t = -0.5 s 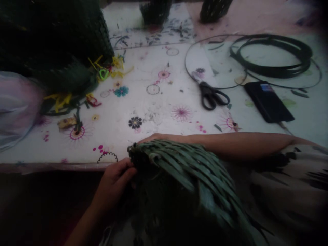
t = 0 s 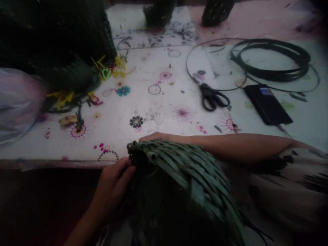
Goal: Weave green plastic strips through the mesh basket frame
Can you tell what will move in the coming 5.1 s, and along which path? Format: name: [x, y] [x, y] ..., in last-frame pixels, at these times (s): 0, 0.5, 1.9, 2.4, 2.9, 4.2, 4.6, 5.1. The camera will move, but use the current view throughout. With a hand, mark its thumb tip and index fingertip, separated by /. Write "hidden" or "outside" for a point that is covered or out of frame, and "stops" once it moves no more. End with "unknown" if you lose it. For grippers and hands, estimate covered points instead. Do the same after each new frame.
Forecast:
small green woven basket: [183, 193] [182, 193] [173, 175] [167, 146] [96, 74] [151, 104] [150, 105] [150, 107]
left hand: [134, 167]/[130, 179] [136, 167]/[135, 175] [138, 154]/[137, 160] [139, 139]/[133, 146] [97, 108]/[96, 108] [131, 79]/[136, 78] [121, 72]/[136, 75] [121, 74]/[137, 78]

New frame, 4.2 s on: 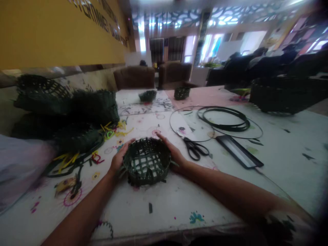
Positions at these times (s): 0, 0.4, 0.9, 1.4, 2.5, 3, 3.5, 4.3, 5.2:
small green woven basket: [147, 161] [146, 162] [146, 165] [146, 160] [141, 166] [150, 154] [147, 155] [152, 166] [151, 168]
left hand: [132, 144]/[135, 141] [124, 140]/[135, 138] [125, 140]/[136, 140] [124, 140]/[133, 138] [127, 143]/[132, 139] [128, 145]/[132, 137] [130, 145]/[131, 138] [126, 160]/[130, 146] [130, 178]/[139, 183]
right hand: [164, 137]/[156, 134] [167, 136]/[157, 136] [165, 139]/[156, 140] [164, 136]/[157, 133] [177, 158]/[172, 152] [169, 130]/[167, 129] [163, 141]/[160, 133] [167, 139]/[161, 134] [165, 141]/[157, 148]

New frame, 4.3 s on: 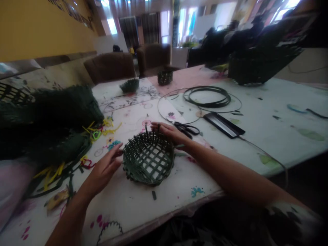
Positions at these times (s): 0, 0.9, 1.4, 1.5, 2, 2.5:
left hand: [120, 158]/[122, 143] [129, 174]/[139, 177] unknown
right hand: [159, 127]/[152, 124] [157, 130]/[150, 138] [162, 125]/[148, 134] [162, 121]/[150, 131] [153, 183]/[148, 183] [159, 172]/[163, 179]

